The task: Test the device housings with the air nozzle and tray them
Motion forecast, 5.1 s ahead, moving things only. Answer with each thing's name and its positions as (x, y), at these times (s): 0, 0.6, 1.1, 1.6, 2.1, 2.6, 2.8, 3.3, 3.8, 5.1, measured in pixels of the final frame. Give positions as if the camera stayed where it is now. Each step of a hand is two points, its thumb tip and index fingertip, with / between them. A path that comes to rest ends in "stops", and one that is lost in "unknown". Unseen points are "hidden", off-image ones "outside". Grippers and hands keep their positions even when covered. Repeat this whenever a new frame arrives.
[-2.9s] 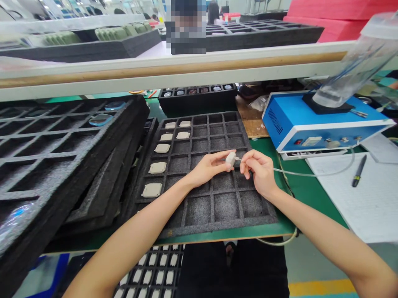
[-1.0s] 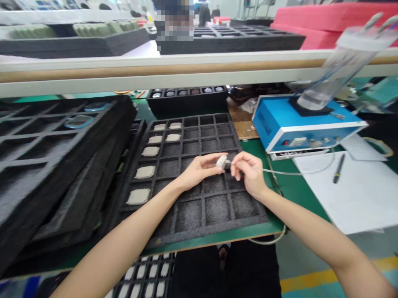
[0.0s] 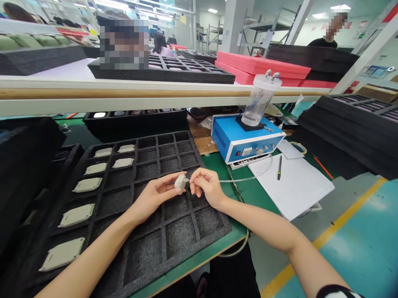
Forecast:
beige device housing: (181, 182) (181, 182) (181, 182) (181, 183) (180, 183) (181, 182) (180, 182) (181, 183) (153, 166) (119, 179)
left hand: (184, 189)/(187, 173) (183, 190)/(187, 174) (182, 190)/(186, 174) (182, 190)/(187, 174) (183, 190)/(186, 174) (183, 190)/(186, 174) (182, 191)/(187, 174) (183, 190)/(187, 175) (152, 165)/(157, 164) unknown

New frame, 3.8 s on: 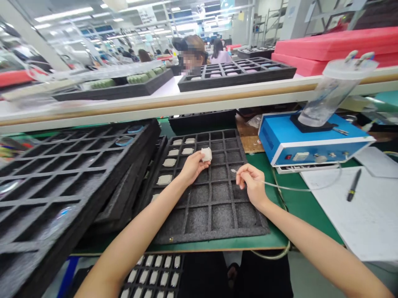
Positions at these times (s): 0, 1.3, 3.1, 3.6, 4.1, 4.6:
air nozzle with clear hose: (234, 171) (230, 176) (230, 181) (227, 179) (230, 174) (230, 174)
beige device housing: (206, 155) (185, 161) stops
beige device housing: hidden hidden (206, 289) (214, 167) (224, 174) (224, 175)
left hand: (206, 154)/(209, 154) (13, 174)/(26, 177) outside/(217, 268) (215, 171)/(219, 161) (223, 181)/(227, 166) (224, 182)/(228, 167)
right hand: (241, 173)/(239, 176) (235, 177)/(235, 179) (232, 182)/(232, 181) (232, 179)/(231, 182) (237, 176)/(235, 178) (236, 175)/(234, 178)

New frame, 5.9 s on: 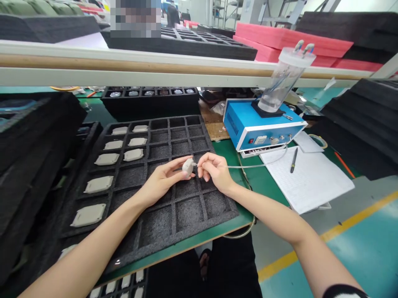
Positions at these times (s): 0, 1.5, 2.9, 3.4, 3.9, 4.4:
beige device housing: (188, 166) (188, 166) (188, 167) (188, 167) (188, 167) (174, 160)
left hand: (190, 173)/(193, 157) (190, 172)/(193, 158) (189, 172)/(193, 158) (189, 172)/(193, 158) (189, 173)/(193, 159) (170, 161)/(174, 160)

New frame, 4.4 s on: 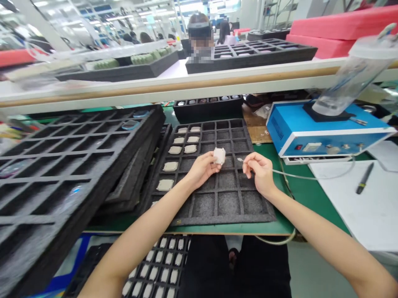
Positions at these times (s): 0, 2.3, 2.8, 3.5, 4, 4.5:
air nozzle with clear hose: (241, 160) (232, 163) (234, 166) (233, 167) (237, 162) (236, 162)
beige device housing: (220, 156) hidden hidden (187, 165) stops
beige device housing: hidden hidden hidden (220, 157) (229, 162) (229, 163)
right hand: (247, 162)/(246, 164) (237, 168)/(235, 165) (238, 169)/(236, 168) (240, 166)/(238, 168) (244, 163)/(243, 166) (241, 162)/(241, 166)

